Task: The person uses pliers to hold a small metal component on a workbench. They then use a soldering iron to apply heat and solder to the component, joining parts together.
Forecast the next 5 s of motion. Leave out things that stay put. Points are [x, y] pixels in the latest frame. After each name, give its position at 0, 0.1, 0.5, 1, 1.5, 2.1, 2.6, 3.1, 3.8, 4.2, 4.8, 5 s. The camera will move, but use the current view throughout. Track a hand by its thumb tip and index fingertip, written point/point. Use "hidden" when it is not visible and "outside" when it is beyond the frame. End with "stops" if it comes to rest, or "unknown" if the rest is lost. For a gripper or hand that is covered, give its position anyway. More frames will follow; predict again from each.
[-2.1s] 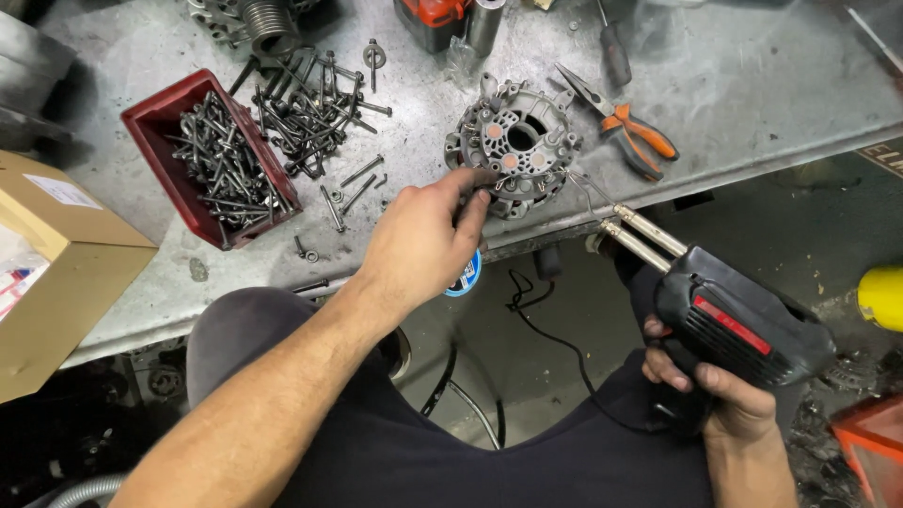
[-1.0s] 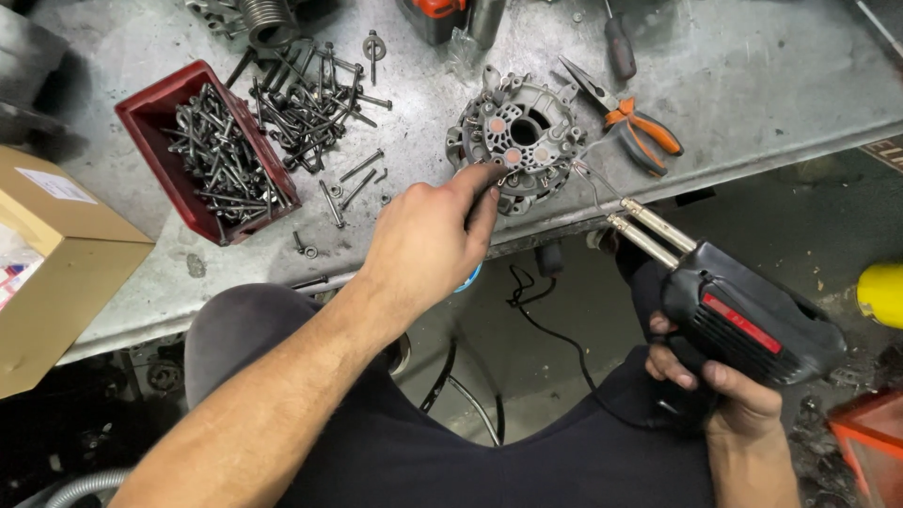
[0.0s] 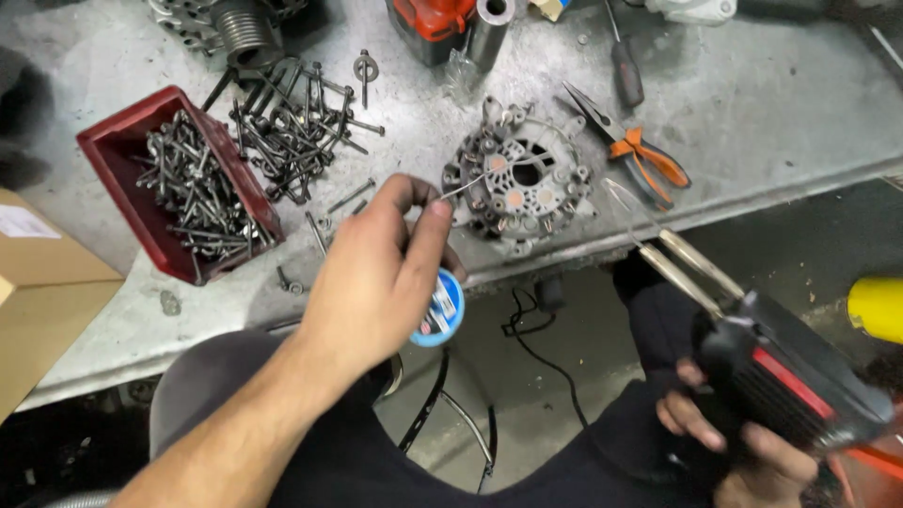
black soldering gun: [783, 381] [787, 365] [792, 344] [798, 317] [778, 405] [782, 410] [780, 415] [756, 415] [781, 323] [744, 142] [751, 151] [751, 151]
blue spool of solder wire: [437, 309] [440, 301] [451, 278] [433, 290] [451, 319] [464, 342] [447, 307] [441, 308] [435, 305] [415, 298] [407, 285] [415, 283]
orange-handled needle-nose pliers: [629, 145] [629, 145] [629, 145] [629, 145] [629, 145] [629, 145] [629, 145] [629, 145] [629, 145] [629, 145] [658, 178] [641, 281]
left hand: [442, 211]/[444, 213] [435, 199]/[438, 217] [455, 203]/[440, 220] [446, 189]/[455, 214] [465, 240]/[476, 228] [487, 266]/[497, 262] [470, 231]/[473, 237] [454, 229]/[455, 240] [450, 224]/[446, 230] [430, 214]/[426, 223] [415, 201]/[421, 209] [417, 193]/[426, 200]

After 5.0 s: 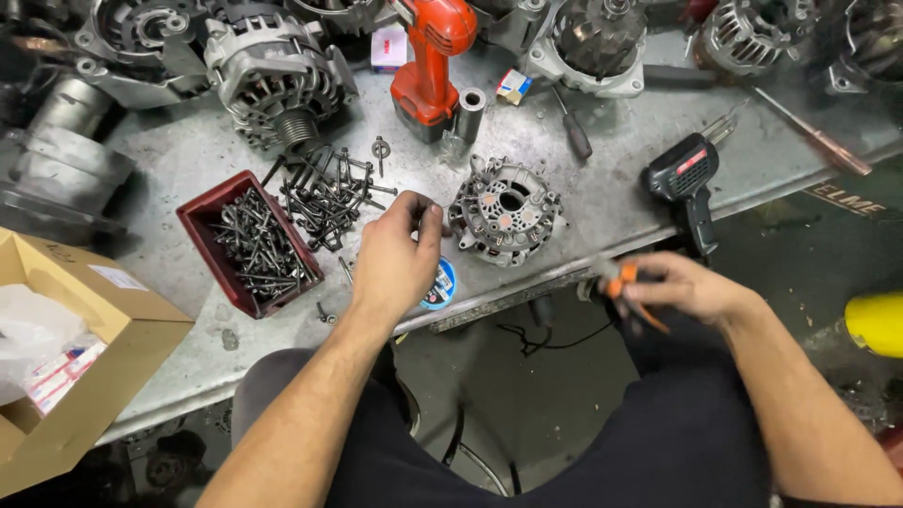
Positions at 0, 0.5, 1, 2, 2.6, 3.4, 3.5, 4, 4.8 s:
black soldering gun: [683, 169] [683, 169] [683, 169] [683, 169] [683, 169] [679, 169] [681, 168] [771, 317] [698, 357]
blue spool of solder wire: [439, 284] [458, 287] [461, 284] hidden [454, 292] [452, 298] [451, 302] [443, 304] [455, 308]
orange-handled needle-nose pliers: [621, 277] [607, 279] [612, 272] [620, 273] [651, 247] [603, 198] stops
left hand: [435, 213]/[441, 221] [458, 222]/[458, 225] [454, 219]/[455, 224] [508, 271]/[458, 229] [474, 233]/[437, 225] [459, 227]/[465, 235] [459, 230]/[466, 236] [452, 241]/[458, 240] [468, 243]/[466, 245]
right hand: [625, 285]/[615, 284] [614, 287]/[601, 291] [618, 293]/[619, 300] [634, 272]/[626, 298] [668, 260]/[646, 259] [666, 212]/[713, 180] [672, 210]/[712, 183] [735, 375]/[707, 292] [670, 413]/[648, 327]

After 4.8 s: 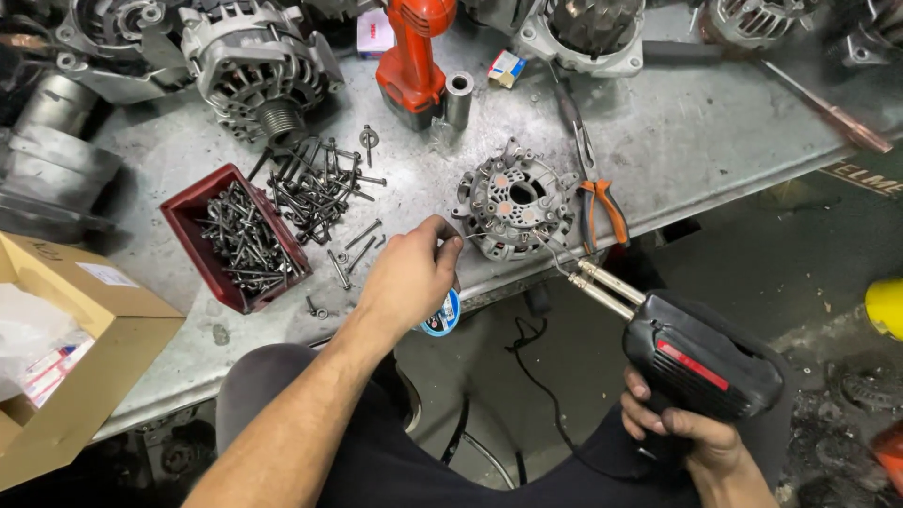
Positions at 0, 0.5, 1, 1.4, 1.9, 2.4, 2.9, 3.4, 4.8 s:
black soldering gun: [697, 364] [740, 360] [724, 362] [674, 403] [768, 382] [777, 376] [763, 371] [683, 352] [683, 335]
blue spool of solder wire: [442, 313] [486, 335] [443, 290] [447, 302] [472, 383] [516, 378] [450, 313] [449, 287] [449, 282]
left hand: [453, 245]/[452, 247] [514, 278]/[505, 276] [459, 224]/[459, 224] [460, 229]/[462, 232] [502, 355]/[525, 343] [534, 355]/[562, 305] [481, 248]/[482, 257] [461, 220]/[463, 217] [458, 218]/[468, 218]
right hand: [667, 423]/[645, 330] [707, 415]/[680, 328] [650, 385]/[663, 334] [608, 416]/[622, 367] [701, 422]/[699, 340] [713, 421]/[703, 335] [711, 424]/[684, 335] [642, 410]/[632, 323] [651, 395]/[635, 308]

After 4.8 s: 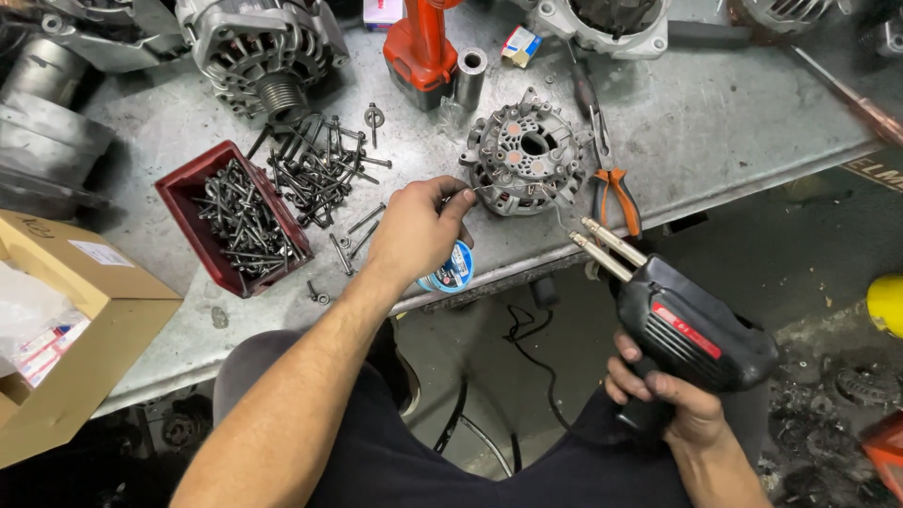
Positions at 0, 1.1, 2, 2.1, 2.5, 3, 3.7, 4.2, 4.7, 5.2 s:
black soldering gun: [691, 327] [712, 327] [715, 323] [727, 331] [833, 470] [747, 379] [737, 375] [736, 375] [755, 372] [796, 367]
blue spool of solder wire: [450, 267] [454, 267] [458, 271] [457, 270] [448, 269] [449, 275] [458, 281] [457, 284] [458, 305] [538, 373]
left hand: [461, 200]/[471, 201] [467, 200]/[479, 207] [470, 200]/[481, 214] [470, 199]/[481, 214] [460, 196]/[470, 204] [464, 205]/[476, 211] [478, 209]/[489, 220] [478, 212]/[487, 225] [501, 251]/[500, 252] [554, 347]/[570, 307]
right hand: [654, 388]/[641, 299] [684, 384]/[645, 293] [694, 382]/[647, 290] [703, 388]/[668, 289] [729, 432]/[719, 427] [697, 422]/[677, 345] [692, 425]/[675, 334] [695, 423]/[667, 338] [715, 419]/[687, 334] [763, 413]/[734, 330]

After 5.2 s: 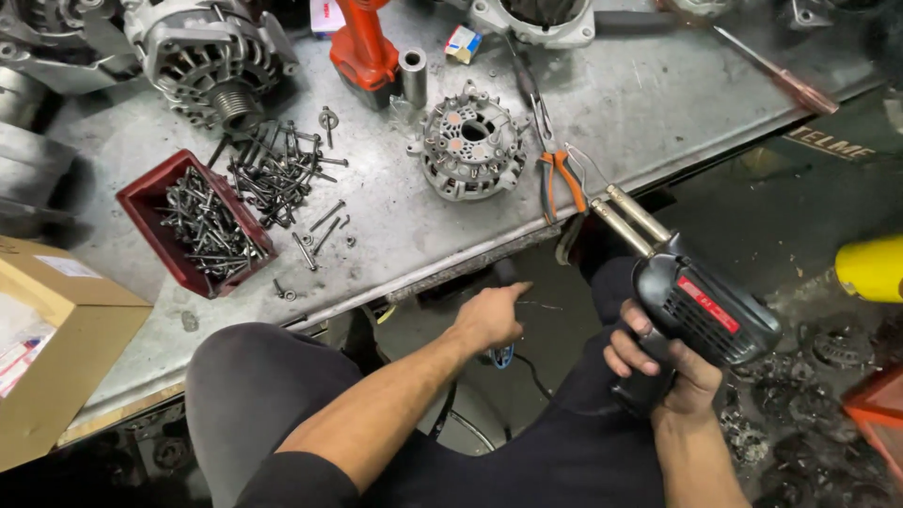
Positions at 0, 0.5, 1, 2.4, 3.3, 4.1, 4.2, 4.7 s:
black soldering gun: [704, 306] [712, 308] [695, 302] [671, 288] [675, 135] [623, 113] stops
blue spool of solder wire: [499, 353] [508, 345] [502, 353] hidden [422, 375] [417, 353] [416, 350] hidden
orange-handled needle-nose pliers: [553, 159] [553, 159] [553, 159] [553, 159] [553, 159] [543, 156] [541, 158] [557, 189]
black power plug: [504, 272] [504, 272] [504, 272] [529, 306] [441, 247] [447, 247] [446, 253] [458, 254]
left hand: [511, 326]/[526, 287] [523, 316]/[529, 284] [523, 321]/[526, 269] [527, 338]/[543, 316] [434, 305]/[414, 292] [451, 289]/[430, 231] [450, 291]/[430, 229] [423, 280]/[432, 232]
right hand: [677, 352]/[653, 281] [683, 355]/[659, 284] [677, 349]/[639, 284] [659, 328]/[631, 274] [649, 182]/[706, 118] [541, 174]/[566, 137] [529, 176]/[558, 140] [562, 194]/[560, 184]

